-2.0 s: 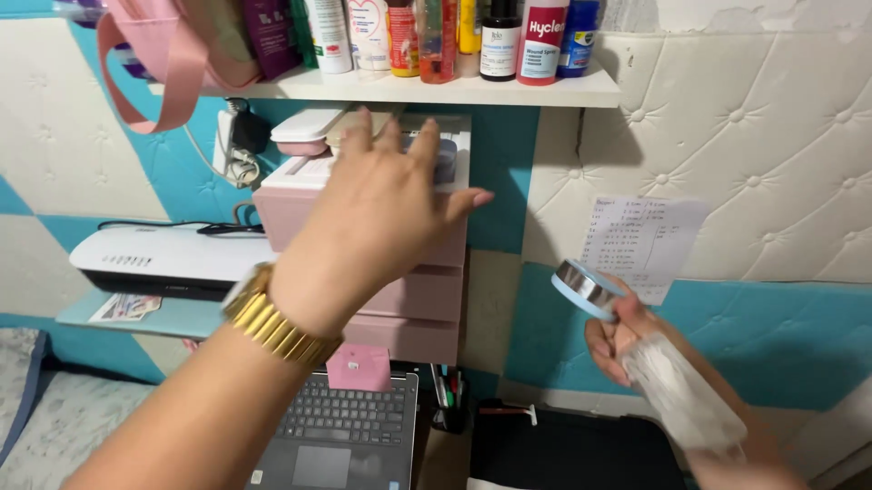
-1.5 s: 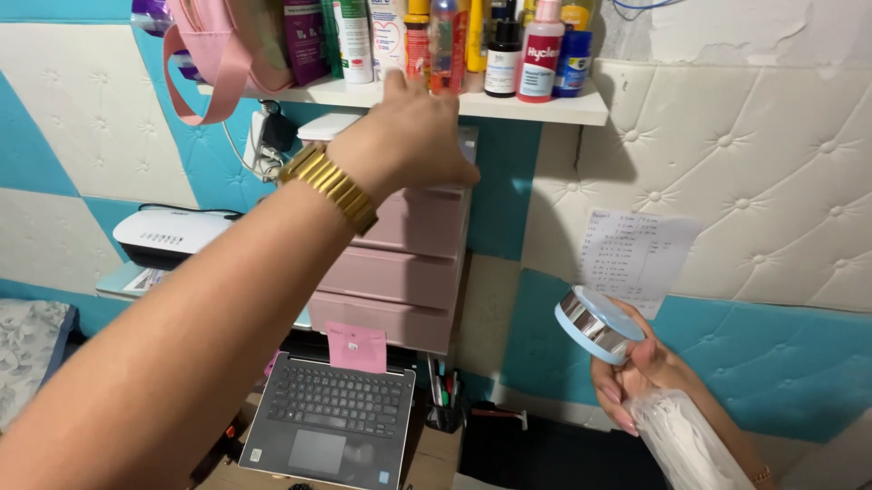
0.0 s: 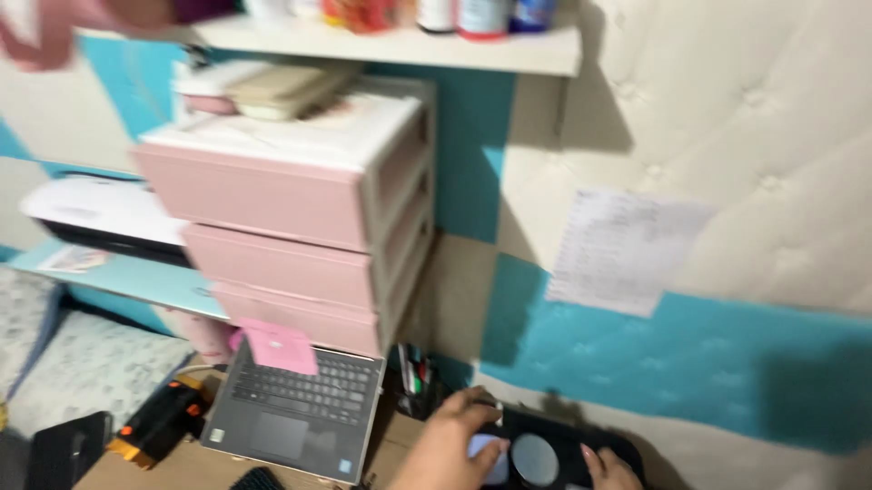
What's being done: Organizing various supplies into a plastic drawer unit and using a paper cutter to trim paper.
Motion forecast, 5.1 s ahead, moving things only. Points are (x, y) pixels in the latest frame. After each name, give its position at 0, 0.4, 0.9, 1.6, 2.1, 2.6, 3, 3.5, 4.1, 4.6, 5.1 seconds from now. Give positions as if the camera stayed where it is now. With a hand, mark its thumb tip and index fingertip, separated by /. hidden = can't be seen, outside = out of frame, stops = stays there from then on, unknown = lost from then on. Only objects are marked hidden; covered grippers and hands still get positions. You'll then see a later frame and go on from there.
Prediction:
lavender compact case: (488, 457) (469, 432) stops
long beige case: (290, 87) (290, 87) (277, 64) (401, 39) (339, 51) (326, 40) (272, 11) (272, 11) (272, 11) (382, 27) (408, 37)
long pink case with white lid: (218, 84) (218, 84) (300, 58) (348, 56) (466, 63) hidden hidden hidden hidden hidden hidden
pink three-tier drawer unit: (283, 218) (283, 218) (283, 218) (283, 218) (283, 218) (283, 218) (283, 218) (353, 191) (400, 216) (427, 199) (427, 199)
left hand: (497, 449)/(490, 411) (115, 70)/(120, 52) (293, 77)/(280, 64) (263, 37)/(278, 34) (378, 42)/(391, 33) (384, 50)/(395, 46) (362, 43)/(389, 50) (247, 167)/(319, 139) (241, 158)/(307, 130) (352, 21)/(387, 24) (382, 30)/(409, 45)
right hand: (587, 445)/(599, 460) (504, 209)/(504, 194) (289, 103)/(301, 63) (531, 108)/(563, 81) (626, 123)/(614, 93) (542, 86)/(557, 85) (563, 94)/(573, 83) (492, 301)/(555, 274) (537, 310)/(556, 274) (544, 52)/(534, 74) (551, 65)/(553, 52)

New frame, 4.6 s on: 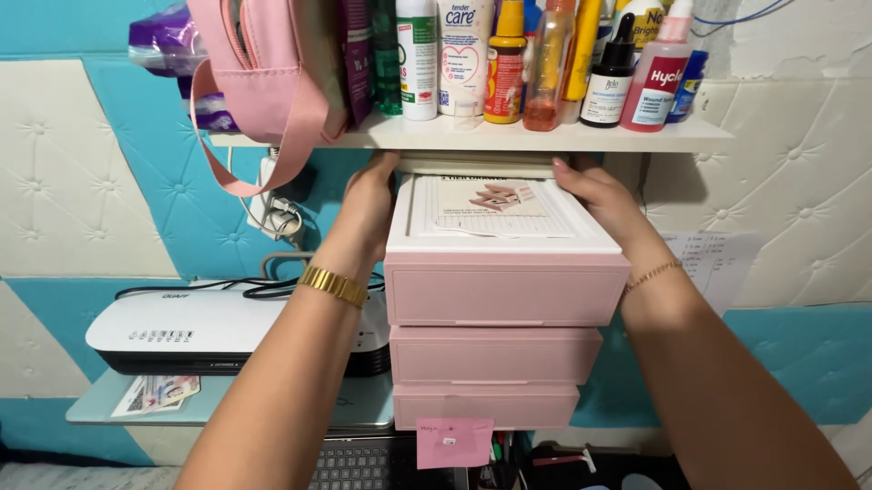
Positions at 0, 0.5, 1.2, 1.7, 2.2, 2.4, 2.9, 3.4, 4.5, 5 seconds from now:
lavender compact case: outside outside outside outside outside outside outside (493, 268) (342, 212) (314, 184)
round blue and silver compact: (638, 483) (638, 483) (638, 483) (638, 483) (638, 483) (638, 483) outside (689, 357) (453, 202) (534, 254)
long beige case: (476, 165) (485, 167) (494, 173) stops
left hand: (394, 150)/(416, 147) (408, 151)/(425, 160) (375, 184)/(364, 163) (574, 331)/(575, 256) outside outside outside (521, 381)/(458, 192) (362, 236)/(338, 136) outside/(527, 429)
right hand: (565, 161)/(550, 176) (564, 168)/(556, 156) (609, 194)/(602, 183) (748, 368)/(720, 355) outside outside outside (638, 385)/(607, 318) (456, 249)/(457, 161) outside

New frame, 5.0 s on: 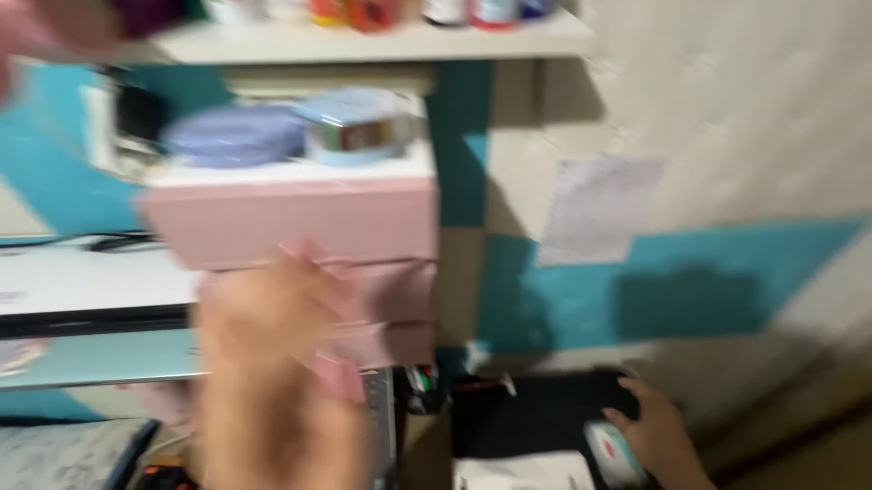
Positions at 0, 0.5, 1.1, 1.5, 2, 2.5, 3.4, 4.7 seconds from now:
clear box of floss picks: (614, 453) (636, 425) (805, 271) (430, 21) (324, 7) outside hidden hidden
left hand: (350, 356)/(347, 301) (580, 422)/(578, 402) (573, 387)/(573, 357) (356, 219)/(306, 114) (273, 128)/outside (297, 136)/outside (520, 457)/(510, 426) (443, 462)/(449, 475)
right hand: (605, 403)/(624, 376) (582, 450)/(600, 401) (629, 278)/(633, 234) (464, 67)/(493, 7) (368, 39)/(396, 11) (347, 25)/(356, 0) (489, 427)/(478, 401) (444, 417)/(436, 401)

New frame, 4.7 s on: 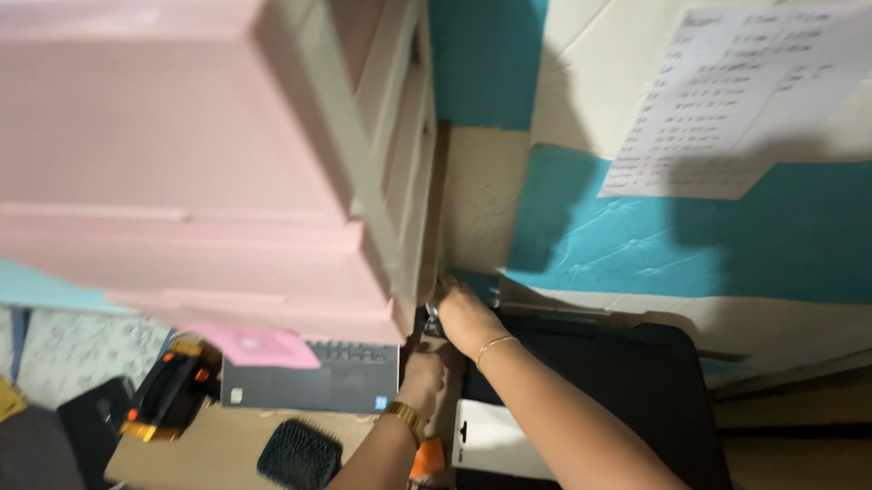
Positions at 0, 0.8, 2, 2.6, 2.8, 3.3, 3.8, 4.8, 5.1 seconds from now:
white packaging card: (501, 438) (507, 363) outside outside outside outside outside outside outside
left hand: (443, 345)/(448, 356) (452, 366)/(433, 325) outside outside outside outside outside outside outside
right hand: (445, 304)/(439, 288) (535, 411)/(531, 386) outside outside/(560, 481) outside/(567, 471) (566, 481)/(577, 478) outside (503, 423)/(509, 419) outside

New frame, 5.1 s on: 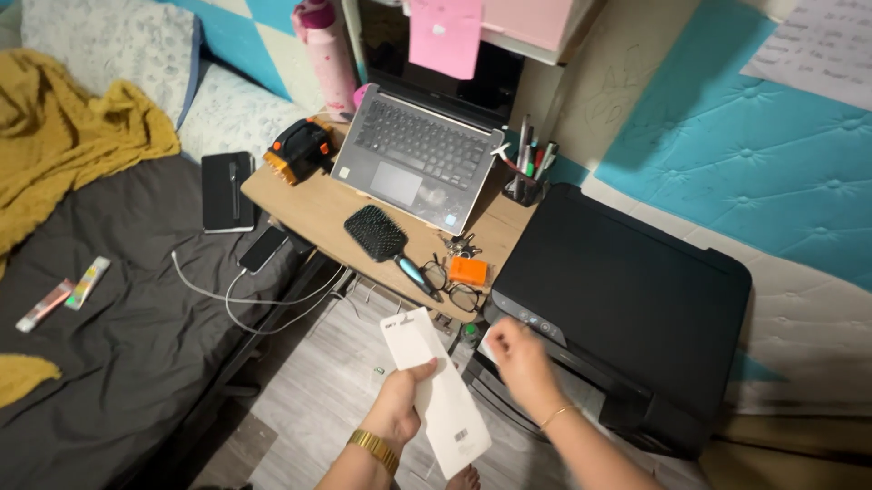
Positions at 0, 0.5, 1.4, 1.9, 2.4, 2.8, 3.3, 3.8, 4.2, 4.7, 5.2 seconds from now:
white packaging card: (436, 391) (398, 412) outside outside hidden hidden hidden hidden hidden hidden hidden
black and orange flashlight: (298, 150) (298, 150) (298, 150) (298, 150) (298, 150) (298, 150) (287, 167) (293, 161) (304, 156) stops
black paper guide bar: hidden hidden hidden hidden hidden hidden (358, 202) (337, 213) (331, 200) (348, 209) (271, 304)
left hand: (435, 361)/(446, 362) (375, 383)/(382, 382) outside outside (189, 389)/(201, 400) (244, 281)/(248, 283) (310, 214)/(283, 186) (325, 216)/(304, 180) (289, 222)/(269, 211) (296, 329)/(286, 316) (287, 330)/(250, 293)
right hand: (492, 337)/(497, 335) (416, 381)/(426, 376) outside outside (242, 395)/(257, 397) (311, 266)/(312, 261) (329, 237)/(341, 209) (322, 260)/(327, 242) (309, 271)/(304, 247) (304, 266)/(311, 227) (275, 324)/(270, 305)

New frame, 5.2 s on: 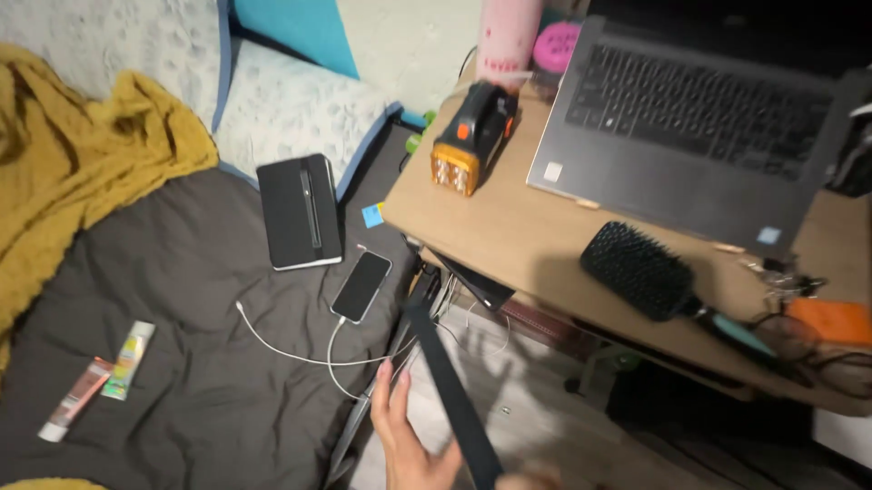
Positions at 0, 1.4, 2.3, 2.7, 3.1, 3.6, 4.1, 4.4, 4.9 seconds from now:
black paper guide bar: (454, 395) (517, 289) (510, 288) (506, 284) (479, 279) (481, 307) (453, 364) (450, 366) (454, 347)
dark red paper cutter: (538, 327) (571, 229) (559, 240) (567, 244) (569, 257) (568, 294) (517, 348) (512, 359) (515, 357)
left hand: (458, 419)/(398, 372) (523, 273)/(529, 278) (513, 275)/(516, 273) (505, 271)/(514, 271) (479, 267)/(483, 270) (487, 293)/(490, 302) (463, 350)/(469, 355) (454, 347)/(460, 353) (463, 348)/(459, 342)
right hand: (469, 428)/(458, 399) (596, 262)/(612, 251) (596, 257)/(592, 255) (603, 262)/(601, 252) (611, 273)/(610, 257) (623, 308)/(622, 298) (570, 356)/(567, 338) (557, 379)/(560, 353) (556, 375)/(562, 376)

